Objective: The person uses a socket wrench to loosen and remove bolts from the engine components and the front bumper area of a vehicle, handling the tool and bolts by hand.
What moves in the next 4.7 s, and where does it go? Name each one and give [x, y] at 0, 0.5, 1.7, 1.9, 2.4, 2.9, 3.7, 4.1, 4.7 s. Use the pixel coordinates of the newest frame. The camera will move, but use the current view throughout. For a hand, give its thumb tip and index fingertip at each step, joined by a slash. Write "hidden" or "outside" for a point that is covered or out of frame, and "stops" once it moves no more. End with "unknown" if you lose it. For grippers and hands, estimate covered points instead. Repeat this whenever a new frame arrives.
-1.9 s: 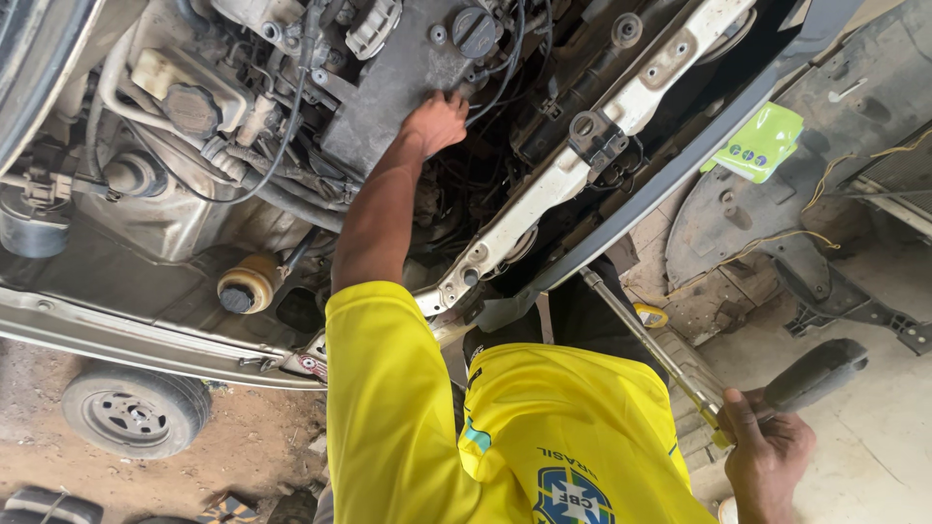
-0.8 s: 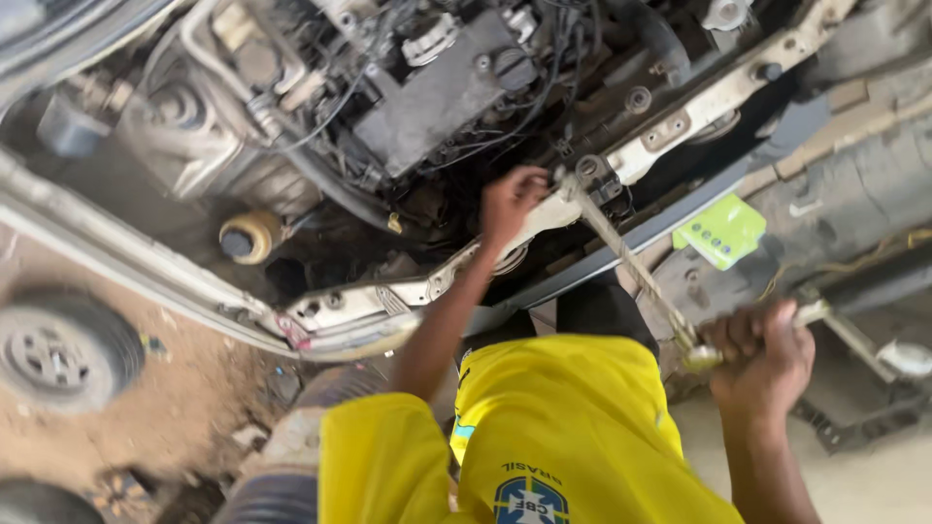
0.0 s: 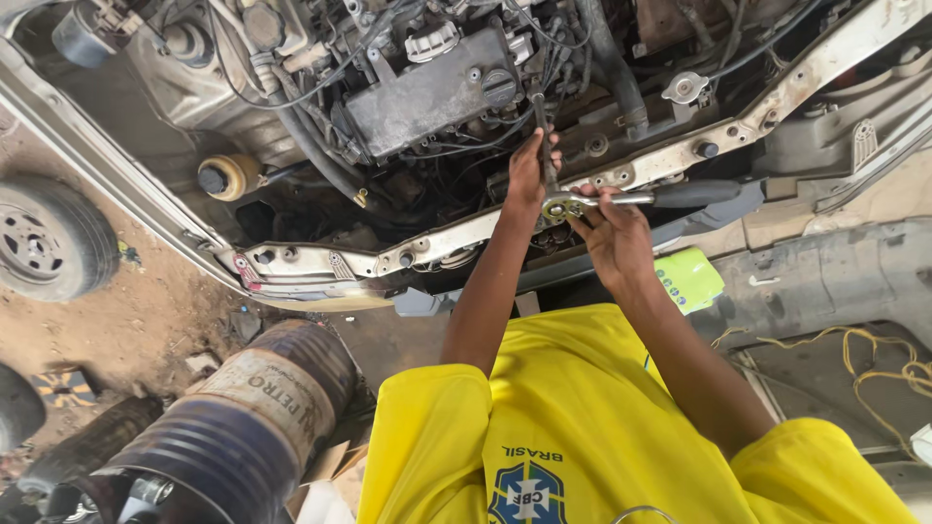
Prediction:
chrome ratchet wrench with black grip and extension bar: [612, 199] [607, 181] [587, 108] [584, 59] [570, 36] [499, 10] outside outside outside
left hand: [536, 130]/[550, 128] [531, 120]/[541, 123] [515, 54]/[514, 32] [528, 35]/[499, 1] [544, 29]/outside outside outside outside outside
right hand: [606, 198]/[605, 195] [598, 169]/[595, 170] [573, 155]/[592, 149] [561, 131]/[576, 139] [541, 105]/[557, 118] [470, 73]/[497, 65] outside outside outside

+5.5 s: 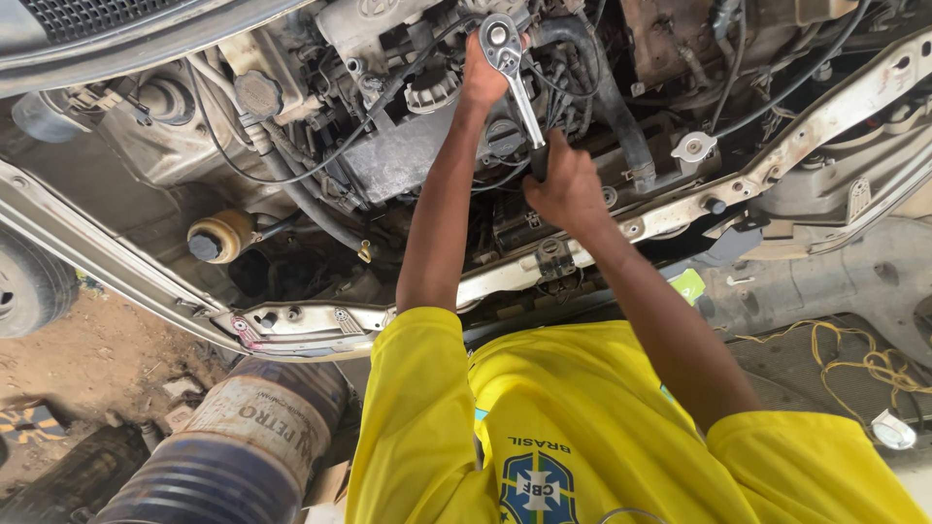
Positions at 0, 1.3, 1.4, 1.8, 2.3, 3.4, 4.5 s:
chrome ratchet wrench with black grip and extension bar: [520, 96] [554, 73] [557, 63] [533, 66] [534, 72] [530, 65] [537, 64]
left hand: [526, 34]/[515, 36] [518, 42]/[517, 19] [511, 41]/[514, 16] outside/[471, 1] outside outside/[480, 8] outside/[487, 11]
right hand: [535, 177]/[552, 145] [597, 143]/[601, 105] [604, 135]/[609, 108] [563, 130]/[585, 78] [500, 140]/[536, 108] [573, 129]/[580, 102] [574, 134]/[583, 112]

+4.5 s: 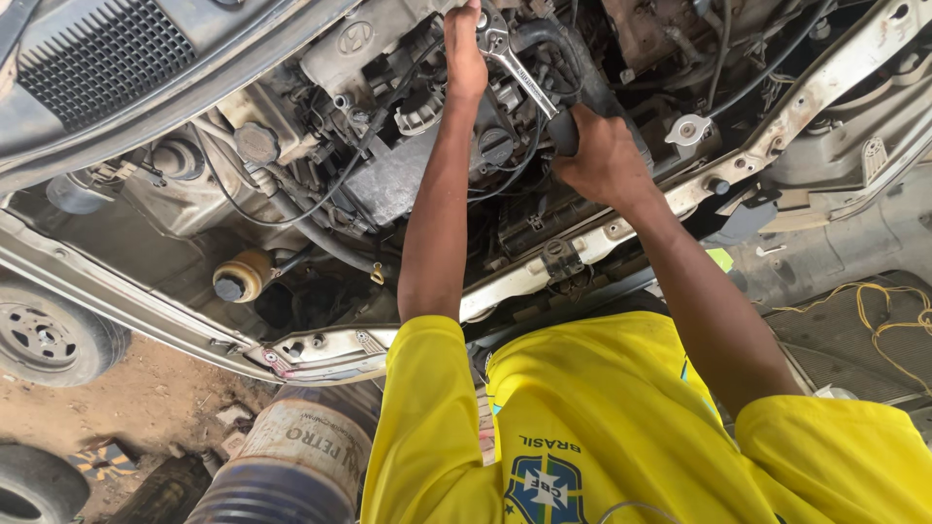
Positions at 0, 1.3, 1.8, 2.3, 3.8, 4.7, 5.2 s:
chrome ratchet wrench with black grip and extension bar: [526, 82] [544, 45] [531, 43] [471, 54] [526, 174] [524, 383] [509, 439]
left hand: [470, 9]/[474, 24] [444, 40]/[475, 54] [433, 61]/[451, 50] [383, 86]/[415, 78] [449, 123]/[467, 120] [463, 333]/[481, 336] [452, 430]/[442, 403]
right hand: [565, 160]/[573, 135] [615, 58]/[609, 19] [599, 49]/outside [580, 41]/[608, 11] [594, 195]/[600, 178] [553, 417]/[566, 400] [538, 467]/[546, 450]

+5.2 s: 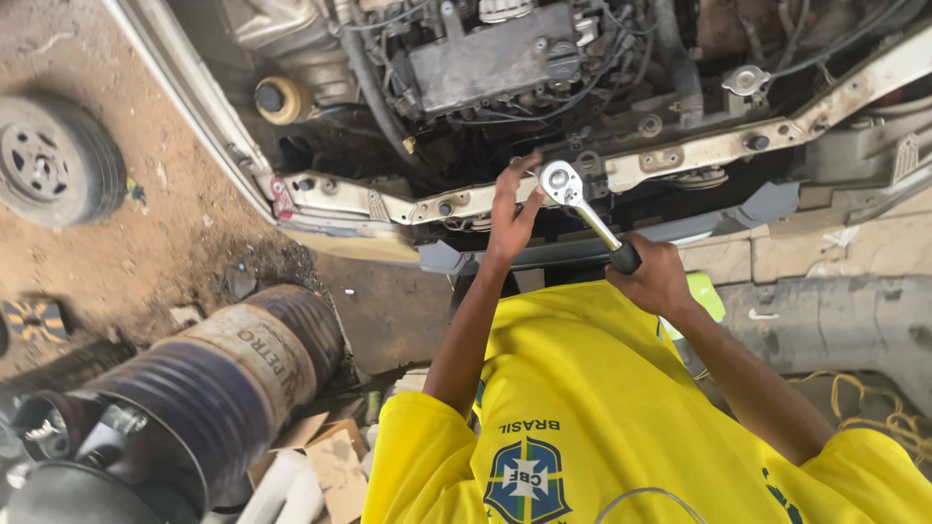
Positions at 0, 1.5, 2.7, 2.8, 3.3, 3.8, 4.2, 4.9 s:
chrome ratchet wrench with black grip and extension bar: [590, 217] [448, 143] [444, 163] [443, 160] [423, 153] [446, 158] [447, 156] [430, 164]
left hand: [540, 187]/[535, 160] [403, 172]/[392, 154] [425, 114]/[423, 109] [427, 111]/[424, 107] [421, 101]/[417, 100] [428, 103]/[423, 110] [429, 105]/[424, 109] [416, 95]/[411, 108]
right hand: [608, 267]/[619, 250] [471, 182]/[478, 169] [472, 189]/[478, 175] [474, 189]/[479, 174] [424, 198]/[438, 188] [475, 194]/[482, 174] [483, 183]/[486, 160] [449, 201]/[467, 191]

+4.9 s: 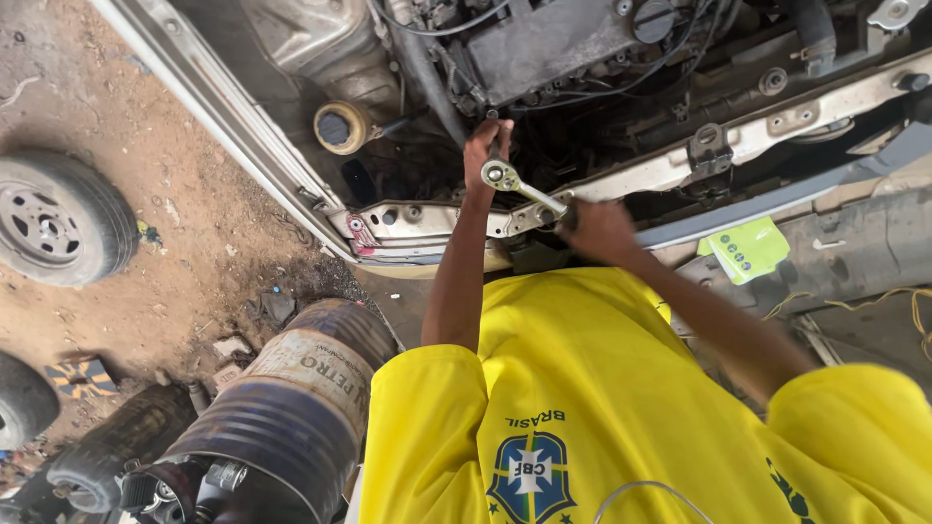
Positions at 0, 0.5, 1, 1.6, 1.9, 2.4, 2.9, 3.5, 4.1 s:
chrome ratchet wrench with black grip and extension bar: [533, 194] [545, 153] [533, 137] [537, 173] [538, 119] [496, 116] [709, 214] [693, 387] [721, 416]
left hand: [510, 121]/[501, 134] [509, 118]/[500, 128] [507, 117]/[500, 132] [501, 108]/[491, 125] [505, 115]/[499, 120] [487, 87]/[478, 91] [624, 160]/[614, 153] [655, 309]/[649, 296] [669, 335]/[670, 329]
right hand: [560, 231]/[576, 214] [610, 154]/[611, 135] [599, 100]/[589, 82] [590, 199]/[596, 185] [566, 70]/[585, 67] [544, 163]/[554, 135] [664, 298]/[673, 288] [702, 453]/[694, 419] [715, 468]/[743, 444]

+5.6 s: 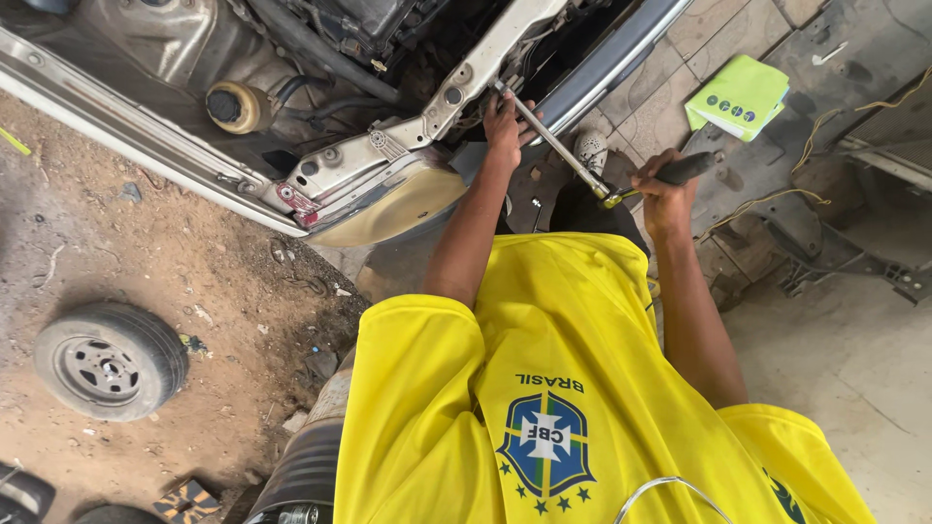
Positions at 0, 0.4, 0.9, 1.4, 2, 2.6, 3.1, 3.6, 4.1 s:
left hand: [508, 92]/[499, 91] [506, 93]/[496, 90] [507, 90]/[499, 95] [507, 95]/[508, 98] [556, 140]/[545, 139] [548, 128]/[545, 146] [543, 117]/[545, 128] [536, 114]/[540, 122] [535, 115]/[531, 127]
right hand: [639, 184]/[657, 174] [646, 164]/[663, 156] [648, 161]/[663, 155] [637, 182]/[658, 169] [642, 179]/[658, 168] [696, 121]/[695, 137] [708, 110]/[699, 127] [715, 108]/[709, 119] [707, 140]/[690, 157]

